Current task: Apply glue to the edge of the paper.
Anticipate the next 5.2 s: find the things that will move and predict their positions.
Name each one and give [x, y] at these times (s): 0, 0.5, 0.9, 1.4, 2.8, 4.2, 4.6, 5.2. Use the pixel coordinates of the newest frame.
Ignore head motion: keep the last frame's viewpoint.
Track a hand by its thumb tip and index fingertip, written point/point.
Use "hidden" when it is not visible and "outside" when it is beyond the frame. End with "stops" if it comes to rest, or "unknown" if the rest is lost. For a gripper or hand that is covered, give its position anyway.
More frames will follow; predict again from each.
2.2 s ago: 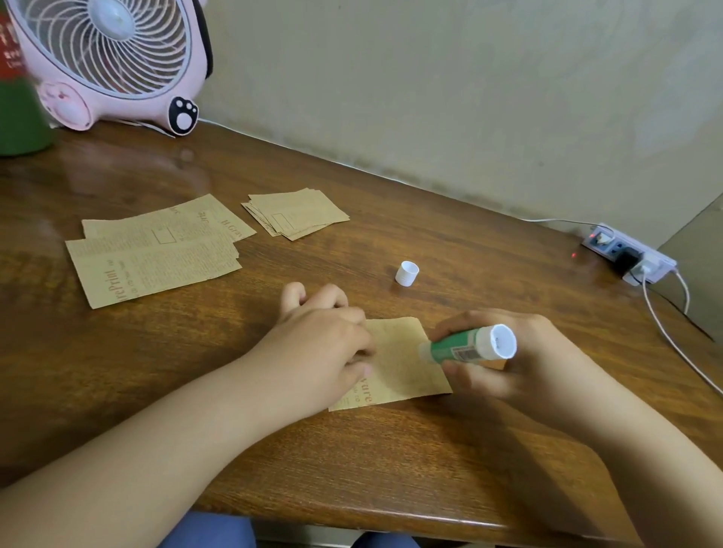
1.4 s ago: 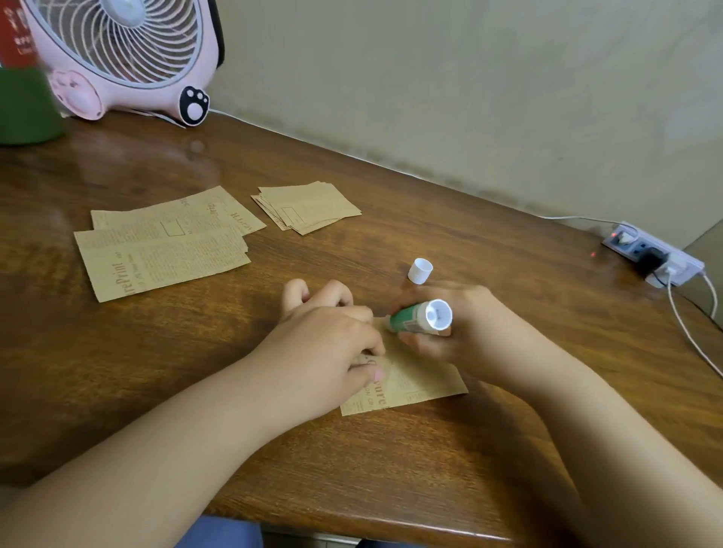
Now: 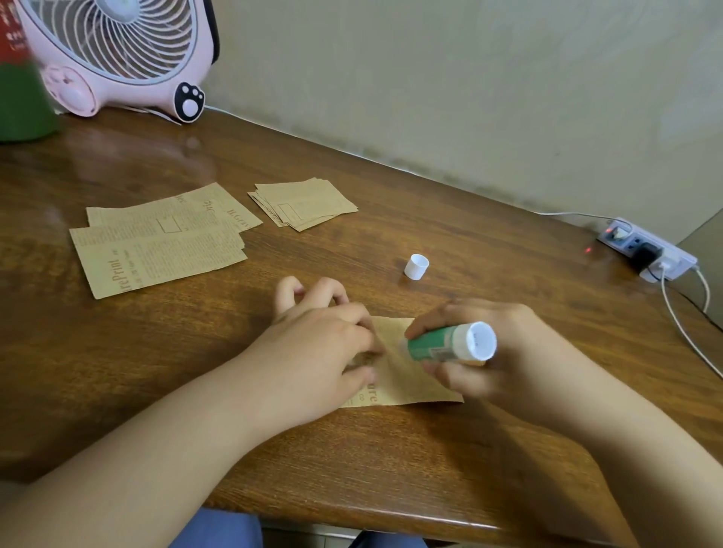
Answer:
green and white glue stick: [450, 343] [408, 318] [445, 403] [455, 327] [418, 374] [404, 327] [385, 348] [396, 307]
brown paper with red heading: [394, 363] [394, 366] [388, 361] [385, 337] [383, 356] [389, 365] [389, 373] [391, 373]
left hand: [398, 364]/[402, 338] [394, 366]/[386, 325] [395, 367]/[378, 321] [375, 379]/[385, 329] [356, 383]/[367, 306] [350, 388]/[372, 278] [347, 380]/[364, 324] [340, 391]/[359, 304]
right hand: [426, 371]/[406, 341] [394, 338]/[377, 327] [421, 426]/[397, 389] [430, 359]/[414, 332] [402, 398]/[374, 371] [378, 358]/[360, 334] [368, 377]/[342, 348] [380, 331]/[362, 317]

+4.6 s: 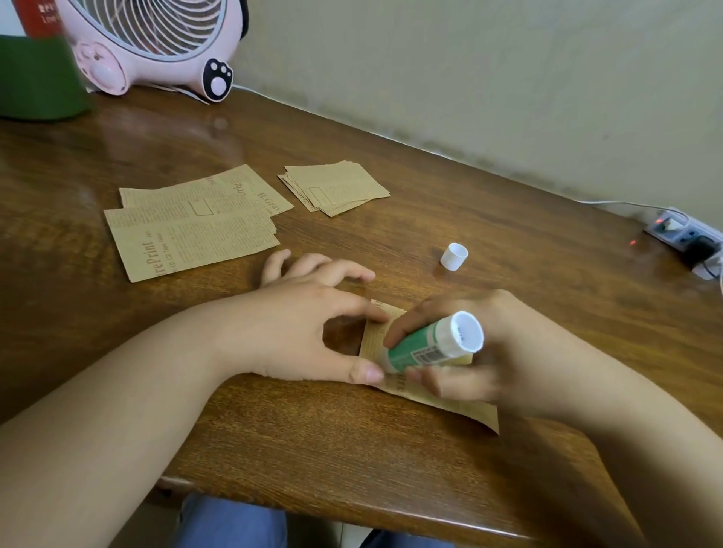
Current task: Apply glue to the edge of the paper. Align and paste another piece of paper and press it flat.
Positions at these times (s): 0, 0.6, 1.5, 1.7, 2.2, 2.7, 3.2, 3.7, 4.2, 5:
green and white glue stick: [430, 345] [438, 300] [583, 333] [545, 304] [534, 242] [521, 265] stops
brown paper with red heading: [432, 371] [432, 368] [450, 374] stops
brown printed paper with small square mark: [339, 186] [339, 186] [339, 186] [339, 186] [339, 186] [358, 182] [366, 170] [436, 292] [481, 324] [430, 335]
left hand: [391, 378]/[403, 317] [378, 387]/[396, 295] [382, 385]/[399, 298] [385, 346]/[401, 288] [359, 253]/[374, 235] [354, 205]/[337, 175] [340, 155]/[340, 170] [416, 244]/[458, 246] [336, 312]/[357, 306] [325, 362]/[337, 362]
right hand: [411, 375]/[384, 344] [420, 325]/[402, 310] [541, 345]/[536, 309] [497, 315]/[505, 272] [506, 282]/[511, 216] [509, 289]/[479, 259] [499, 293]/[475, 267] [556, 302]/[565, 278] [514, 322]/[508, 325] [456, 326]/[463, 336]

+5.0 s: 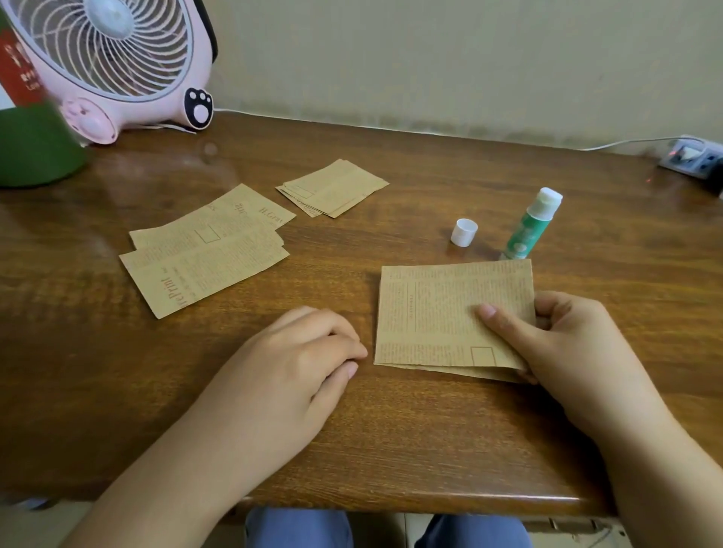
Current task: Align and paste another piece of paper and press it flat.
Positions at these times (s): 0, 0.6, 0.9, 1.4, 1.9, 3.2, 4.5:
brown printed paper with small square mark: [454, 315] [453, 317] [454, 317] [448, 327] [443, 328] [447, 332] [440, 334]
left hand: [355, 361]/[368, 359] [352, 363]/[376, 360] [352, 365]/[378, 359] [348, 366]/[374, 366] [349, 366]/[374, 364] [353, 367]/[379, 367] [424, 358]/[398, 296]
right hand: [479, 302]/[487, 310] [478, 305]/[481, 311] [478, 305]/[479, 310] [498, 310]/[510, 328] [493, 316]/[518, 334] [500, 340]/[498, 344] [495, 316]/[494, 324]

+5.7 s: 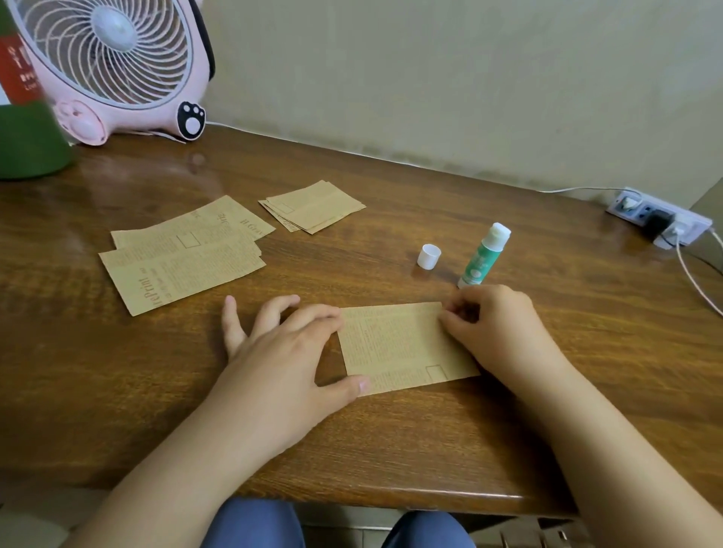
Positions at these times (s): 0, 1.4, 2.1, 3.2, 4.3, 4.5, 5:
brown printed paper with small square mark: [404, 346] [407, 343] [419, 366] [413, 363] [403, 354] [384, 356] [384, 361]
left hand: [376, 363]/[353, 297] [378, 375]/[371, 311] [401, 348]/[388, 299] [390, 345]/[371, 286] [408, 344]/[355, 297] [408, 367]/[354, 359] [385, 383]/[375, 305]
right hand: [445, 309]/[442, 312] [452, 302]/[450, 299] [416, 328]/[391, 321] [436, 311]/[420, 307] [434, 319]/[407, 290] [403, 340]/[376, 310] [394, 333]/[361, 311]

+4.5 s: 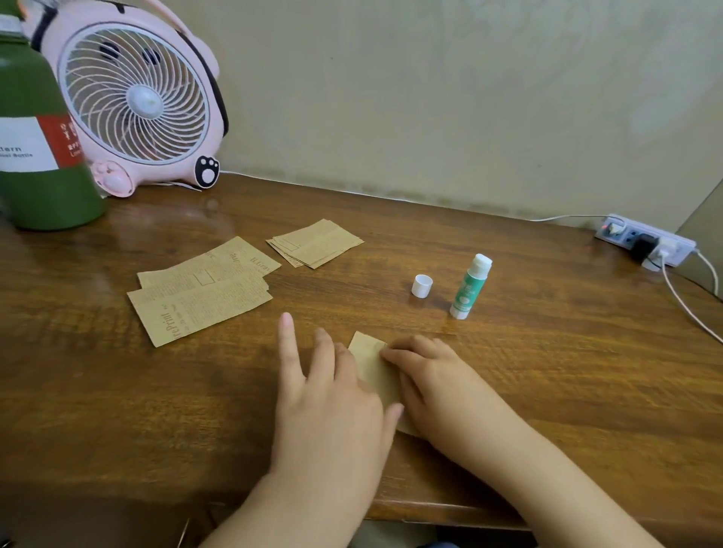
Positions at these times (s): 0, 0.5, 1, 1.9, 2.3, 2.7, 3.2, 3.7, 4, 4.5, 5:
brown printed paper with small square mark: [378, 379] [378, 382] [373, 382] [383, 368] [375, 369] [375, 369] [380, 367] [373, 357] [384, 350] [377, 353] [376, 358]
left hand: [399, 387]/[352, 382] [377, 401]/[370, 331] [383, 401]/[364, 333] [385, 377]/[369, 324] [375, 380]/[347, 311] [373, 380]/[340, 317] [379, 374]/[340, 315] [378, 360]/[360, 329] [362, 373]/[338, 340] [361, 377]/[337, 357] [362, 376]/[334, 361]
right hand: [396, 363]/[371, 336] [389, 357]/[358, 338] [387, 358]/[352, 335] [397, 348]/[371, 341] [402, 328]/[377, 311] [381, 330]/[355, 314] [399, 323]/[378, 301] [411, 363]/[383, 345] [357, 347]/[328, 329] [361, 342]/[332, 325] [397, 345]/[369, 325]

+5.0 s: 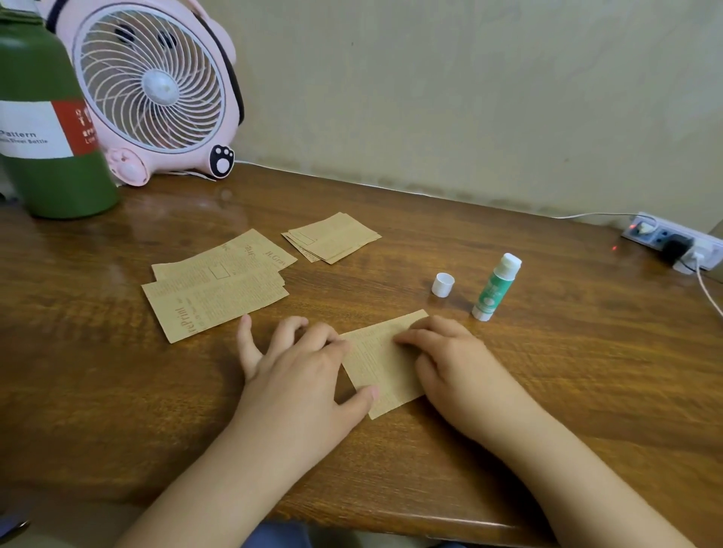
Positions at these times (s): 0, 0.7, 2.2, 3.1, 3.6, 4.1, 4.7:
brown paper with red heading: hidden hidden [406, 357] [404, 385] [393, 376] [378, 379] [378, 379]
brown printed paper with small square mark: [398, 362] [404, 350] [395, 346] hidden hidden hidden hidden
left hand: [384, 381]/[352, 362] [396, 400]/[360, 326] [358, 351]/[312, 261] [368, 393]/[374, 344] [368, 394]/[346, 320] [369, 395]/[343, 319] [365, 401]/[345, 321]
right hand: [419, 348]/[389, 325] [392, 394]/[360, 374] [429, 332]/[426, 325] [442, 390]/[438, 390] [415, 329]/[408, 335] [365, 345]/[354, 341] [405, 382]/[388, 326]

